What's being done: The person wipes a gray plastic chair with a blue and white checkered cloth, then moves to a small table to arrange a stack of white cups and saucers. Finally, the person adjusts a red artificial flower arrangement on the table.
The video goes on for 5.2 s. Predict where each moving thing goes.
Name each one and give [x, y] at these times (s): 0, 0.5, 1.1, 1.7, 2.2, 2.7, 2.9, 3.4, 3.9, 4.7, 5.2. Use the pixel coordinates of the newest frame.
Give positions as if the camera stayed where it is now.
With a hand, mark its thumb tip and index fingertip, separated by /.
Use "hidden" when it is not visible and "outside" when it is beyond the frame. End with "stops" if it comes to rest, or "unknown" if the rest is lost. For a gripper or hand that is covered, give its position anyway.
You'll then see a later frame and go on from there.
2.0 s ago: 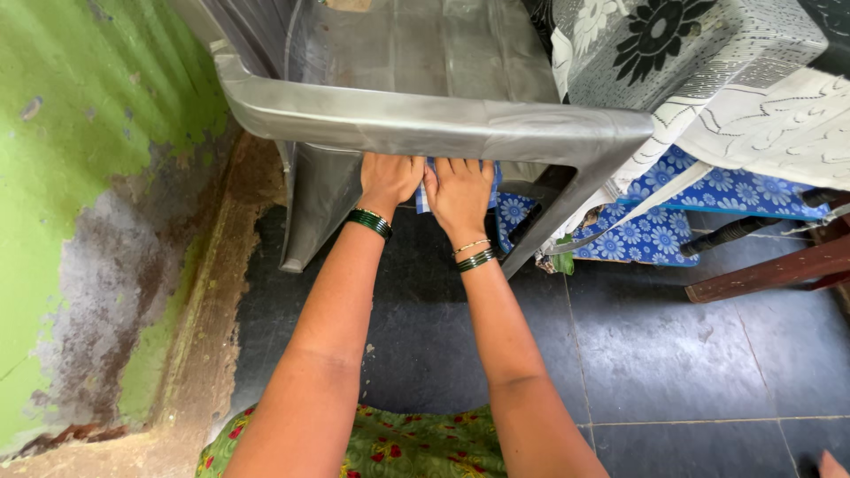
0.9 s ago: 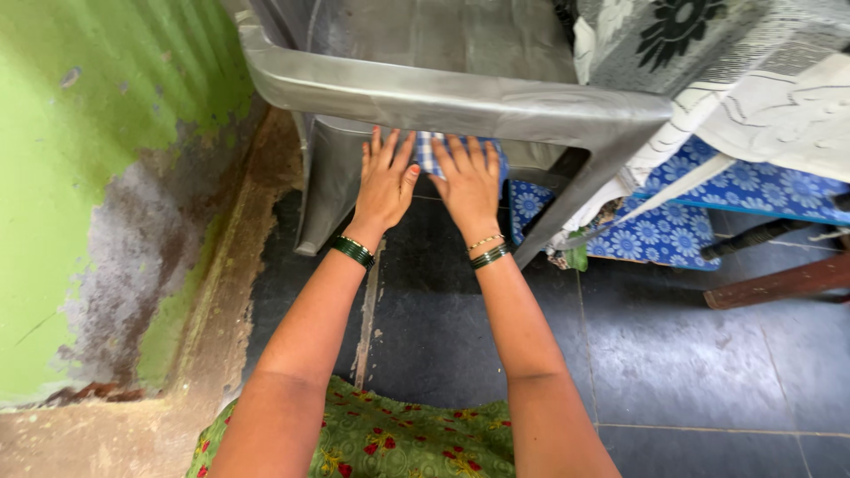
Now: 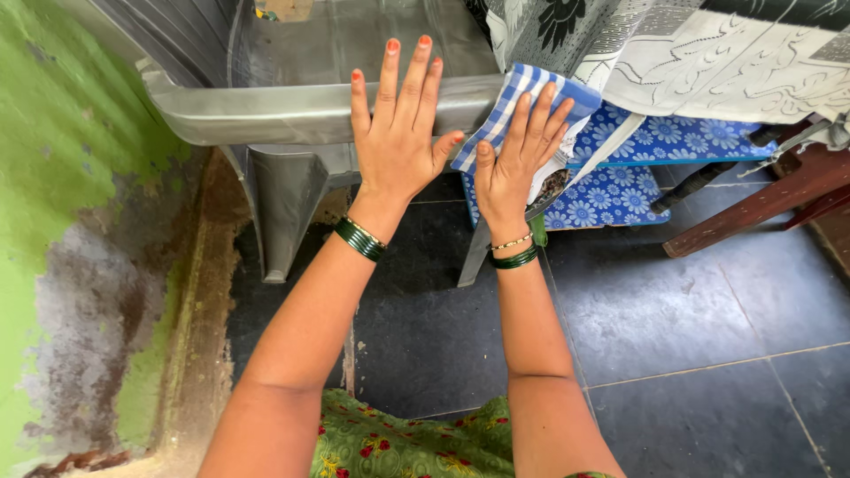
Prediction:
blue and white checkered cloth: [525, 117] [464, 102] [325, 106] [396, 102] [438, 92] [516, 87] [503, 92] [318, 102] [372, 107] [563, 88] [560, 94]
left hand: [469, 127]/[433, 55] [429, 133]/[399, 56] [247, 98]/[214, 38] [265, 85]/[233, 60] [338, 55]/[325, 67] [339, 72]/[332, 75] [340, 84]/[330, 77] [255, 83]/[237, 40] [368, 111]/[349, 57] [560, 125]/[571, 48] [533, 147]/[572, 85]
right hand: [480, 139]/[524, 93] [407, 111]/[412, 72] [261, 103]/[258, 62] [341, 107]/[362, 56] [387, 89]/[409, 48] [469, 85]/[497, 55] [455, 82]/[476, 60] [263, 119]/[249, 65] [409, 121]/[397, 71] [614, 131]/[648, 99] [550, 150]/[577, 97]

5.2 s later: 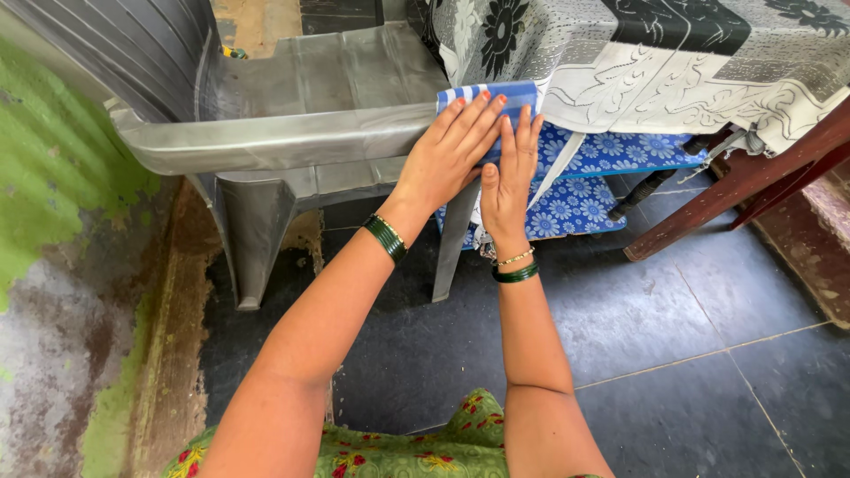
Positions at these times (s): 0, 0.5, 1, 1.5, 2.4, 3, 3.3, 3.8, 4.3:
blue and white checkered cloth: [491, 117] [488, 145] [478, 182] [493, 170] [480, 184] [471, 178] [439, 122] [429, 129] [427, 134]
left hand: [481, 167]/[501, 108] [470, 195]/[492, 157] [449, 226]/[442, 188] [476, 209]/[459, 162] [449, 203]/[457, 170] [439, 226]/[433, 184] [368, 181]/[319, 138] [300, 161]/[265, 109] [300, 168]/[265, 117]
right hand: [487, 165]/[505, 117] [480, 194]/[506, 151] [457, 184]/[507, 152] [471, 167]/[519, 147] [477, 200]/[493, 164] [454, 192]/[468, 176] [412, 149]/[432, 101] [388, 160]/[388, 91] [389, 162]/[388, 101]

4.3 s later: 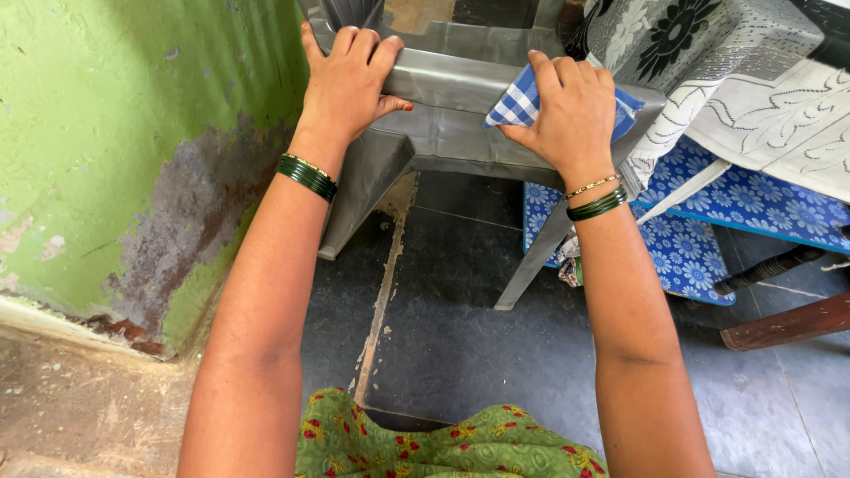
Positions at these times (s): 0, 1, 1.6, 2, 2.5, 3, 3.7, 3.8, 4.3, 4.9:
blue and white checkered cloth: [560, 105] [560, 61] outside outside hidden outside outside outside outside outside
left hand: [408, 107]/[394, 40] [409, 54]/outside outside unknown
right hand: [504, 127]/[533, 54] [498, 92]/[531, 24] outside unknown

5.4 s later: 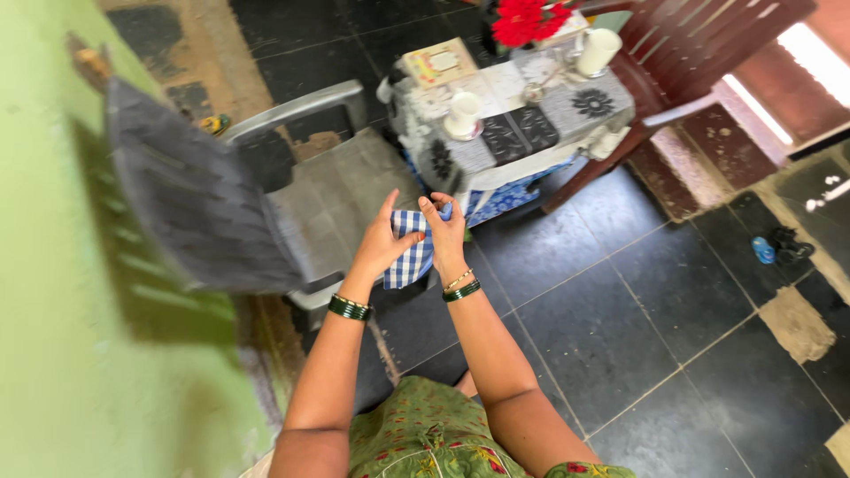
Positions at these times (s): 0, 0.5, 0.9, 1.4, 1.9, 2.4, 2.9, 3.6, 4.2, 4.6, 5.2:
blue and white checkered cloth: [412, 246] [518, 166] [561, 131] [582, 77] [577, 68] [568, 63] stops
maroon plastic chair: [657, 60] [657, 60] [657, 60] [657, 60] [657, 60] [657, 60] [657, 60] [635, 37] [633, 40] [637, 42] [639, 44]
left hand: [424, 234]/[396, 187] [526, 145]/[505, 109] [569, 119]/[560, 82] [596, 83]/[585, 51] [603, 69]/[589, 43] [687, 19]/outside outside outside outside outside outside
right hand: [423, 202]/[431, 196] [540, 162]/[536, 152] [579, 124]/[579, 118] [597, 80]/[605, 71] [607, 64]/[614, 46] [685, 30]/outside outside outside outside stops

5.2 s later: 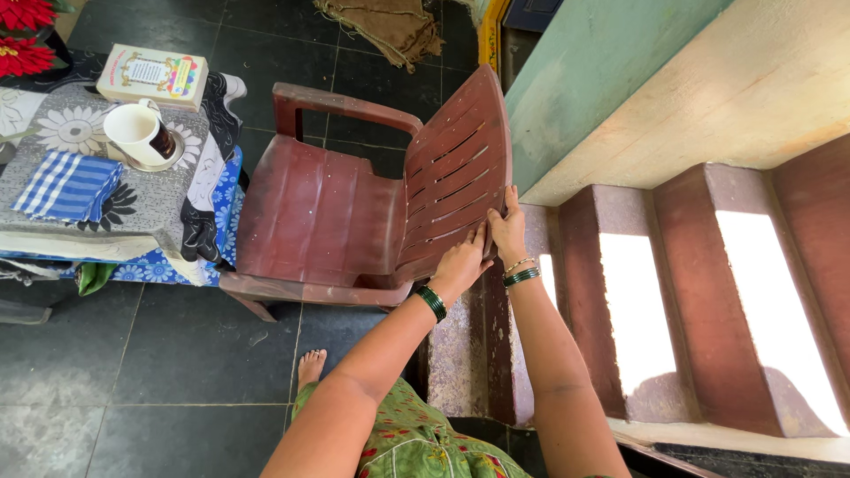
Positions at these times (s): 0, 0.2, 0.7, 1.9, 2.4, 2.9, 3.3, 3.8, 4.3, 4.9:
tall white mug with dark print: [139, 133] [139, 133] [139, 133] [139, 133] [139, 133] [144, 137] [154, 143] [159, 147] stops
left hand: [490, 264]/[480, 222] [487, 271]/[479, 226] [355, 251]/[335, 216] [61, 206]/[13, 166] [129, 182]/[101, 137] [147, 184]/[141, 139] [141, 180]/[136, 139] [141, 179]/[137, 141] [114, 174]/[97, 129] outside
right hand: [492, 211]/[508, 186] [493, 214]/[510, 189] [362, 225]/[378, 178] [115, 193]/[156, 152] [138, 169]/[196, 142] [113, 155]/[160, 131] [119, 160]/[162, 139] [124, 164]/[172, 137] [124, 160]/[175, 144] [13, 171]/[51, 164]

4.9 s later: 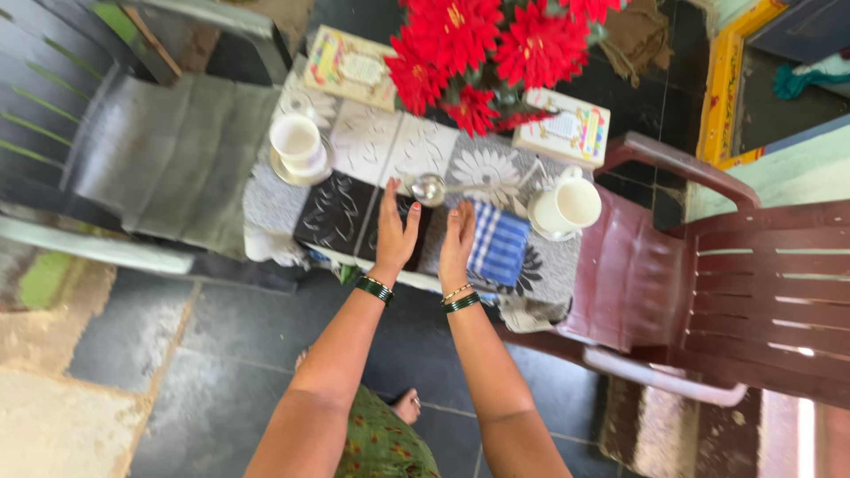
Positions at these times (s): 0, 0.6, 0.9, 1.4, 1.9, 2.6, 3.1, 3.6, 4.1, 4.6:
white cup with blue lettering: [297, 141] [297, 141] [297, 141] [297, 141] [305, 148] [303, 148] [300, 147] [297, 144] [295, 134] [292, 119]
left hand: [417, 204]/[391, 178] [417, 179]/[414, 158] [387, 192]/[386, 165] [256, 147]/[247, 122] [270, 153]/[275, 130] [321, 161]/[285, 121] [323, 164]/[288, 125] [326, 164]/[287, 121] [343, 137]/[304, 83] [494, 64]/outside
right hand: [458, 211]/[467, 199] [444, 197]/[457, 190] [421, 195]/[454, 192] [328, 154]/[353, 128] [306, 161]/[335, 132] [307, 164]/[329, 134] [315, 167]/[338, 143] [315, 170]/[341, 139] [337, 179]/[381, 134] [495, 99]/[569, 39]

